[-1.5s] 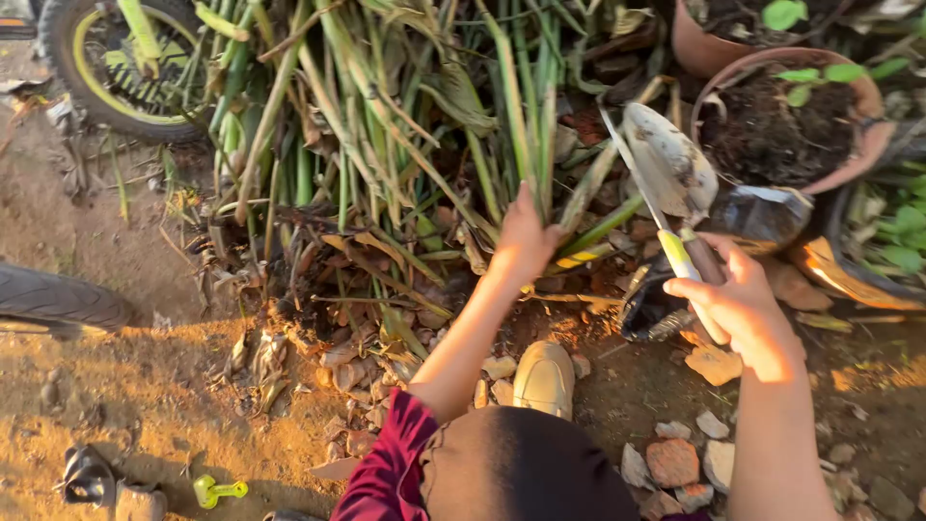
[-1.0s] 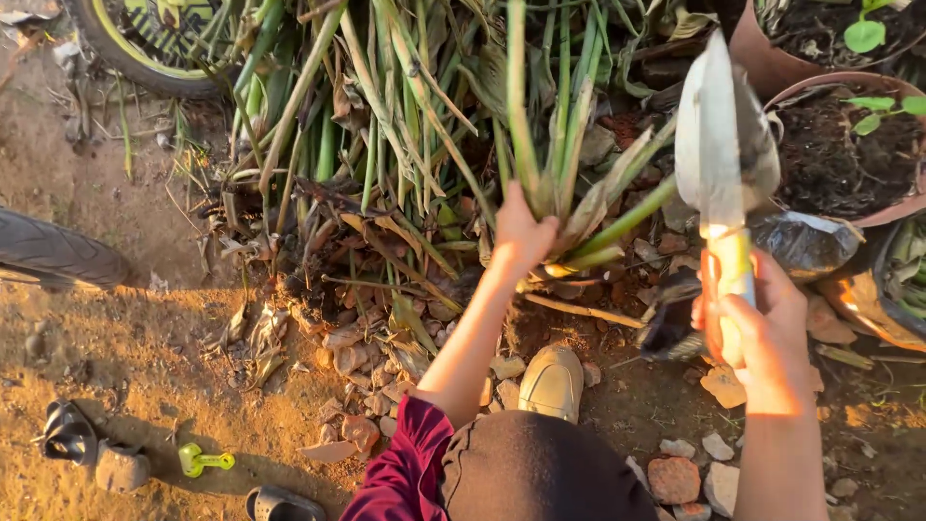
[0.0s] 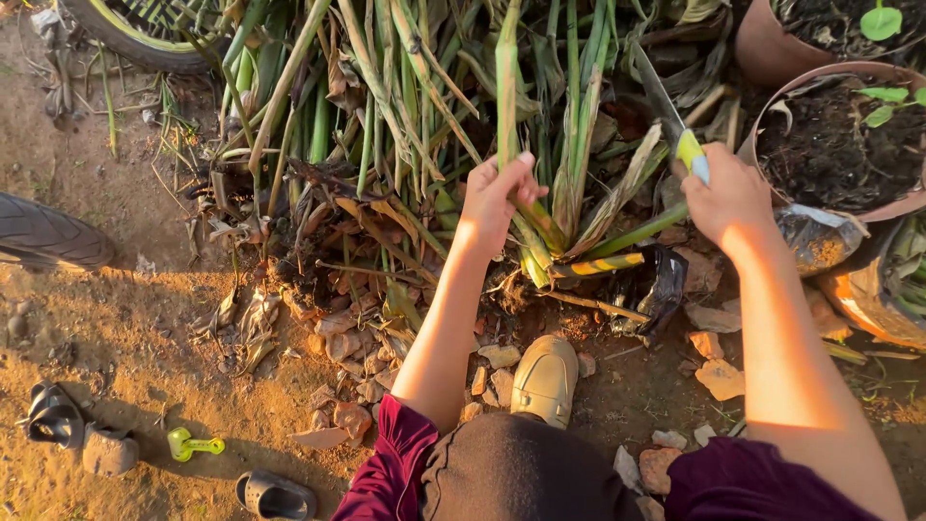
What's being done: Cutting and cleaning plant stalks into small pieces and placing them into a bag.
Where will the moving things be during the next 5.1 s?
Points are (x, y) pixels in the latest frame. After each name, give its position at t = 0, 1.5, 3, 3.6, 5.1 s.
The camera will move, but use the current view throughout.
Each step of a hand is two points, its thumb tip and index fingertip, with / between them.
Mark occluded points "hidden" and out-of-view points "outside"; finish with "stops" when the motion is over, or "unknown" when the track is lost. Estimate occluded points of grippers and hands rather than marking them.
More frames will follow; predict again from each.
knife with green handle: (671, 119) (677, 224) (865, 190) (771, 174) (720, 76)
metal garden trowel: (680, 152) (641, 205) stops
single yellow-green stalk: (508, 152) (354, 221) stops
bunch of leafy green stalks: (582, 159) (582, 159) (563, 130) (474, 104) (533, 64)
left hand: (520, 154)/(516, 180) (373, 199)/(355, 210) (575, 140)/(568, 134) (461, 86)/(455, 85) (555, 130)/(506, 43)
right hand: (683, 171)/(702, 158) (657, 312)/(645, 314) (863, 268)/(918, 275) (675, 278)/(699, 285) (731, 161)/(766, 172)

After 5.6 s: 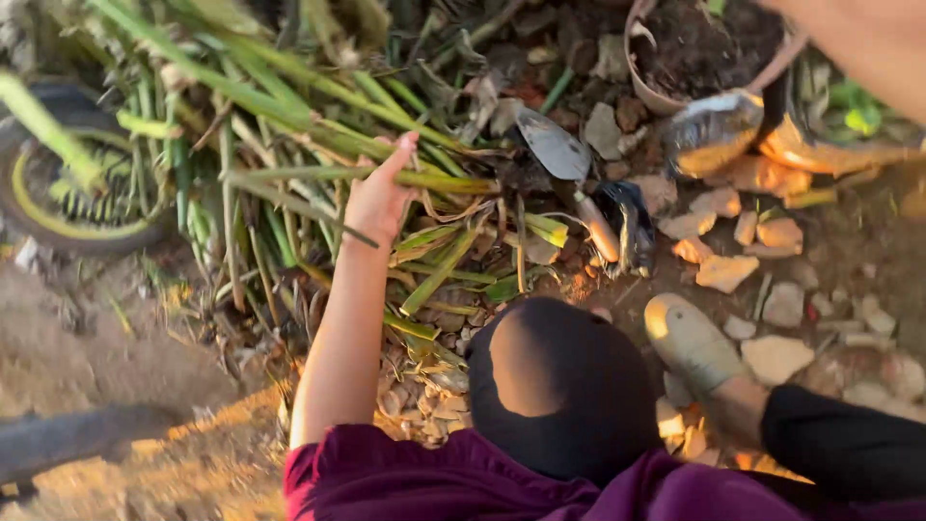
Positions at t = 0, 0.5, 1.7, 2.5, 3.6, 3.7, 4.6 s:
knife with green handle: (600, 61) (671, 64) (614, 80) (545, 223) (525, 199) (523, 192) (529, 151)
bunch of leafy green stalks: (340, 133) (375, 165) (367, 230) (368, 234) (390, 203) (410, 192) (362, 186)
left hand: (411, 146)/(399, 144) (442, 158)/(428, 164) (454, 216)/(441, 209) (438, 231)/(432, 213) (453, 212)/(433, 187) (488, 229)/(456, 185) (427, 161)/(396, 170)

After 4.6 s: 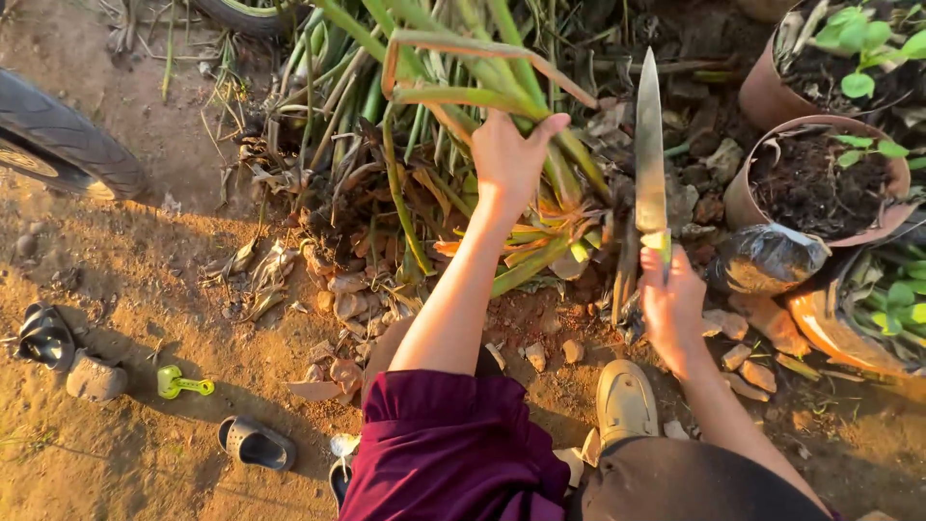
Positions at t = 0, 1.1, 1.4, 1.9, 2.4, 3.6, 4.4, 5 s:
knife with green handle: (651, 166) (571, 205) (582, 198) (558, 236) (574, 225) (561, 192) (564, 214) (563, 227)
bunch of leafy green stalks: (492, 101) (451, 125) (442, 132) (442, 187) (462, 188) (429, 178) (422, 149) (427, 150)
left hand: (570, 116)/(528, 107) (532, 142)/(501, 143) (513, 142)/(495, 151) (534, 184)/(509, 167) (536, 203)/(538, 214) (492, 222)/(478, 224) (497, 178)/(526, 150) (489, 197)/(496, 187)
right hand: (647, 251)/(639, 259) (584, 265)/(587, 275) (605, 256)/(604, 264) (579, 277)/(580, 274) (574, 235)/(581, 244) (567, 233)/(569, 249) (582, 263)/(595, 264) (577, 283)/(591, 290)

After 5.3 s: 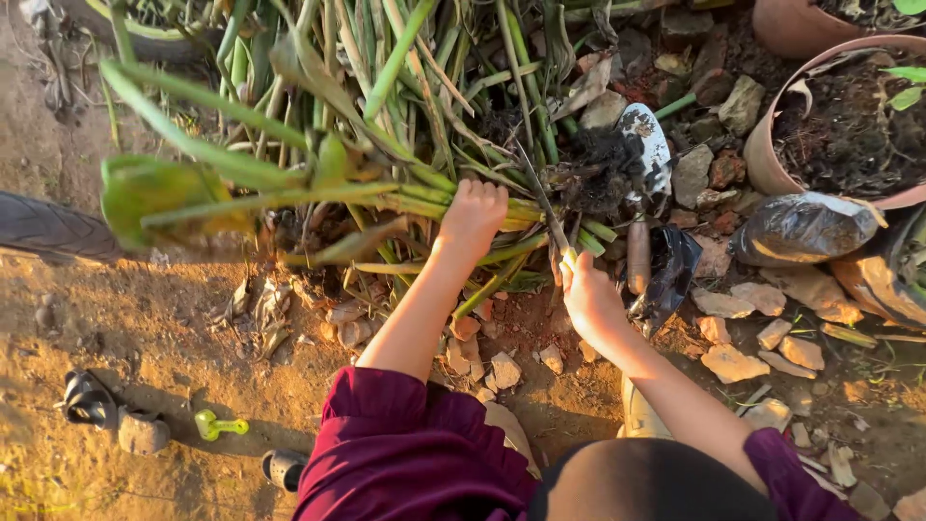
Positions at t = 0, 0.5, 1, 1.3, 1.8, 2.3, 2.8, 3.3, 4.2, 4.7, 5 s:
knife with green handle: (547, 210) (547, 179) (567, 222) (569, 226) (571, 253) (567, 241) (566, 202) (565, 213) (558, 183) (627, 135) (554, 223)
bunch of leafy green stalks: (405, 195) (400, 197) (397, 180) (400, 183) (393, 270) (389, 246) (415, 266) (423, 257) (426, 247) (419, 246) (421, 264)
left hand: (480, 218)/(489, 203) (480, 220)/(491, 197) (483, 195)/(485, 185) (487, 209)/(482, 174) (495, 268)/(473, 225) (486, 256)/(482, 234) (490, 233)/(487, 213) (490, 232)/(488, 205) (502, 243)/(492, 211) (498, 243)/(486, 204) (499, 243)/(489, 202)
right hand: (565, 272)/(578, 270) (572, 231)/(569, 234) (605, 273)/(620, 289) (615, 280)/(632, 286) (619, 295)/(641, 307) (625, 299)/(644, 297) (603, 262)/(619, 276) (596, 278)/(613, 285) (578, 222)/(583, 243) (636, 246)/(636, 243) (591, 267)/(596, 264)

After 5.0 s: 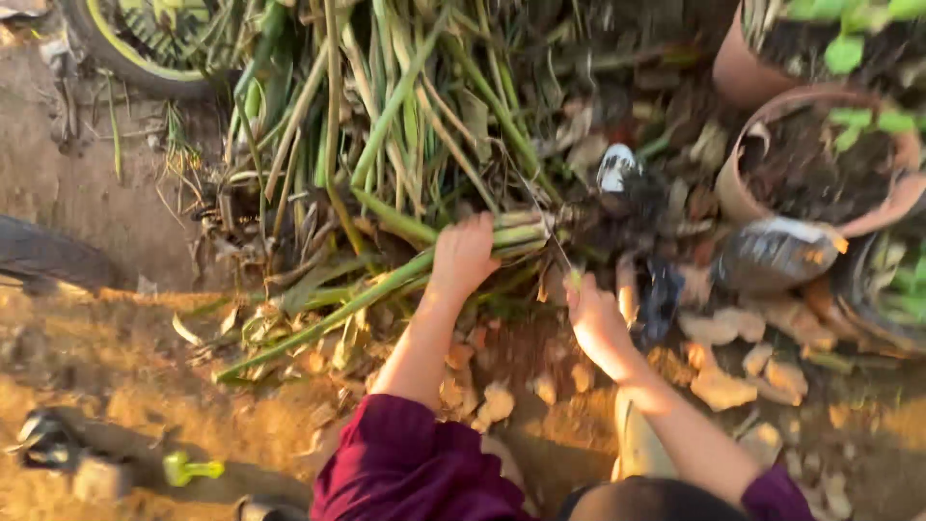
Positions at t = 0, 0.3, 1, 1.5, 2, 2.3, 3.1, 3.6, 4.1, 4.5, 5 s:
knife with green handle: (547, 224) (560, 187) (555, 221) (565, 202) (576, 181) (666, 167) (606, 190) (579, 210) (571, 185) (578, 181) (584, 212)
bunch of leafy green stalks: (420, 263) (413, 221) (430, 208) (450, 245) (418, 211) (459, 227) (476, 225) (463, 239) (469, 252) (460, 242) (467, 246)
left hand: (494, 244)/(485, 204) (493, 228)/(477, 183) (512, 216)/(482, 162) (545, 254)/(536, 204) (504, 221)/(489, 173) (561, 239)/(540, 146) (530, 225)/(523, 164) (516, 242)/(516, 210) (536, 271)/(514, 193) (532, 242)/(538, 187) (545, 235)/(545, 190)
right hand: (583, 266)/(588, 263) (588, 249)/(579, 262) (570, 268)/(579, 267) (555, 254)/(561, 274) (597, 252)/(597, 259) (671, 234)/(671, 263) (626, 278)/(640, 281) (609, 282)/(625, 283) (595, 248)/(611, 252) (604, 253)/(622, 255) (610, 286)/(632, 287)

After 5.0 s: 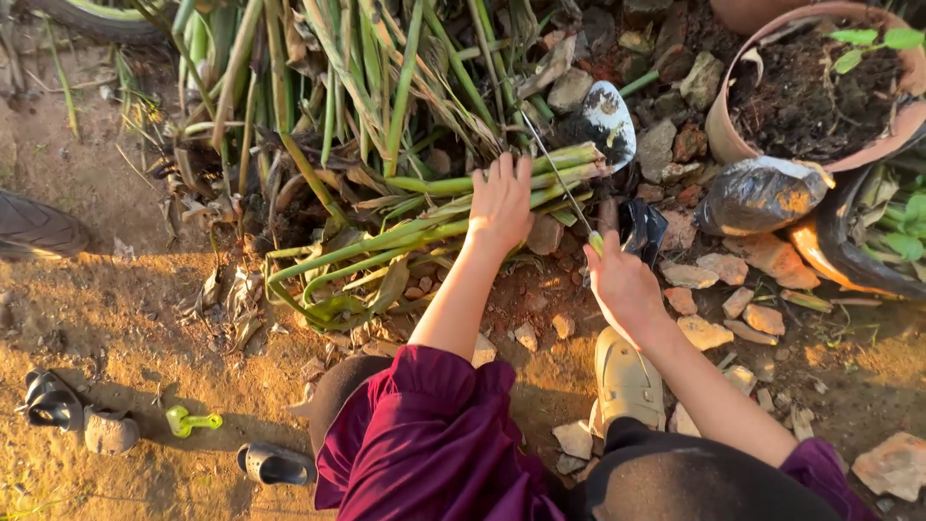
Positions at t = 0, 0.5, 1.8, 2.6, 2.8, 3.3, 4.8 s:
knife with green handle: (560, 177) (561, 168) (558, 167) (550, 166) (554, 173) (546, 150) (563, 140)
left hand: (522, 202)/(519, 155) (528, 187)/(531, 153) (528, 192)/(531, 156) (516, 198)/(521, 163) (519, 194)/(524, 163) (530, 205)/(533, 166) (549, 209)/(516, 143)
right hand: (588, 253)/(610, 253) (592, 240)/(615, 246) (583, 230)/(606, 238) (576, 212)/(597, 223) (580, 223)/(603, 226) (568, 197)/(581, 200) (588, 192)/(608, 206)

